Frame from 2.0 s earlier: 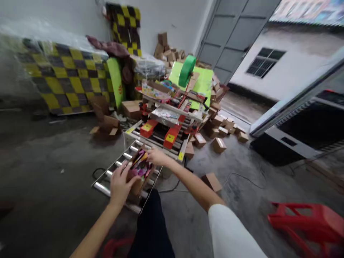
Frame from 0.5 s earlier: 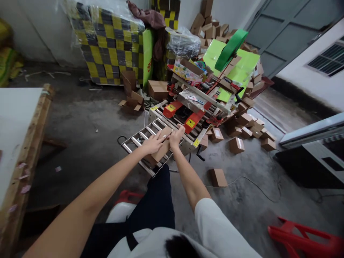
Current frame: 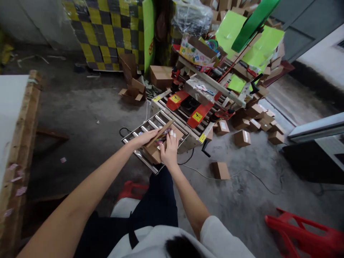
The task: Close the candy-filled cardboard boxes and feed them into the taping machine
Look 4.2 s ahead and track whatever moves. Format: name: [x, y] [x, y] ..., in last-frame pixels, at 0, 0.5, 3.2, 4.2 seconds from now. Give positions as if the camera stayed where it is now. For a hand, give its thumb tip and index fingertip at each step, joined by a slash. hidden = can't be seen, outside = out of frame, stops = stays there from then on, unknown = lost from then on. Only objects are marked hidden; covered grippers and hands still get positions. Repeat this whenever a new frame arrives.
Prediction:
left hand: [160, 131]/[163, 129] [165, 138]/[168, 129] [153, 142]/[148, 133] [154, 146]/[148, 134]
right hand: [161, 143]/[167, 133] [163, 144]/[171, 136] [171, 133]/[172, 130] [157, 145]/[157, 135]

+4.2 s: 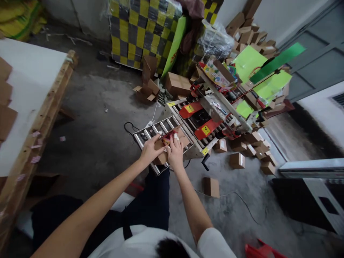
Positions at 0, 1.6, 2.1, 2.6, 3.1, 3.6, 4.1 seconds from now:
candy-filled cardboard box: [6, 122] [6, 122] hidden [171, 148] [168, 151] [172, 148] [171, 148]
right hand: [167, 146]/[168, 138] outside outside [190, 138]/[189, 131] [180, 133]/[178, 134] [176, 150]/[179, 140] [170, 145]/[169, 144]

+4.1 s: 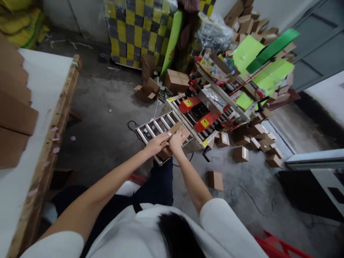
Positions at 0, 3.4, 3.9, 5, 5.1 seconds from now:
candy-filled cardboard box: [11, 147] [168, 136] [170, 135] [168, 133] [169, 136]
left hand: [170, 145]/[172, 138] [166, 131]/[158, 118] [170, 138]/[176, 135] unknown
right hand: [171, 138]/[170, 137] [174, 133]/[174, 126] [176, 126]/[176, 129] [167, 129]/[166, 128] [170, 128]/[169, 126]

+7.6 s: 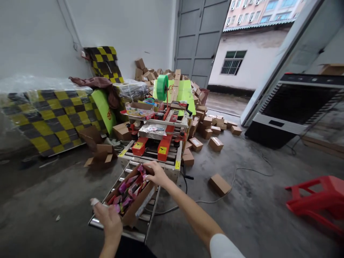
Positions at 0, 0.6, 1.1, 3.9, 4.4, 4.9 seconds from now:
candy-filled cardboard box: hidden hidden hidden hidden [111, 210] [130, 200]
left hand: [117, 204]/[101, 196] [137, 196]/[138, 185] [129, 193]/[118, 182] unknown
right hand: [144, 178]/[143, 170] [137, 179]/[138, 178] [137, 177]/[137, 174] unknown

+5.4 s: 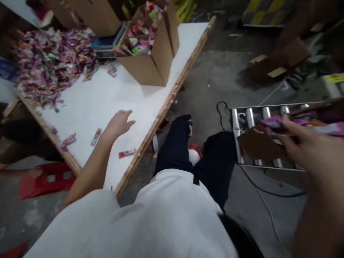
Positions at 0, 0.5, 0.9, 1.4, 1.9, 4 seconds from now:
candy-filled cardboard box: [293, 136] [298, 134] [303, 133] [306, 141] [292, 134] hidden
red and white candy packet: [127, 153] [124, 124] hidden hidden hidden hidden
left hand: [136, 121]/[133, 113] [130, 131]/[130, 132] [301, 129]/[306, 123] [273, 142]/[278, 133] [304, 150]/[319, 135] [121, 90]/[120, 91]

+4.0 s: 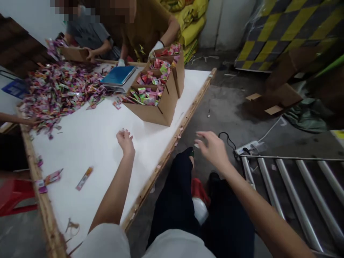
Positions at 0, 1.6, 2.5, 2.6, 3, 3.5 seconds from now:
candy-filled cardboard box: [150, 105] [281, 184] [276, 180] [277, 181] [276, 176] [286, 183]
right hand: [200, 138]/[198, 133] outside [343, 198]/outside [343, 200]/[343, 198] outside outside

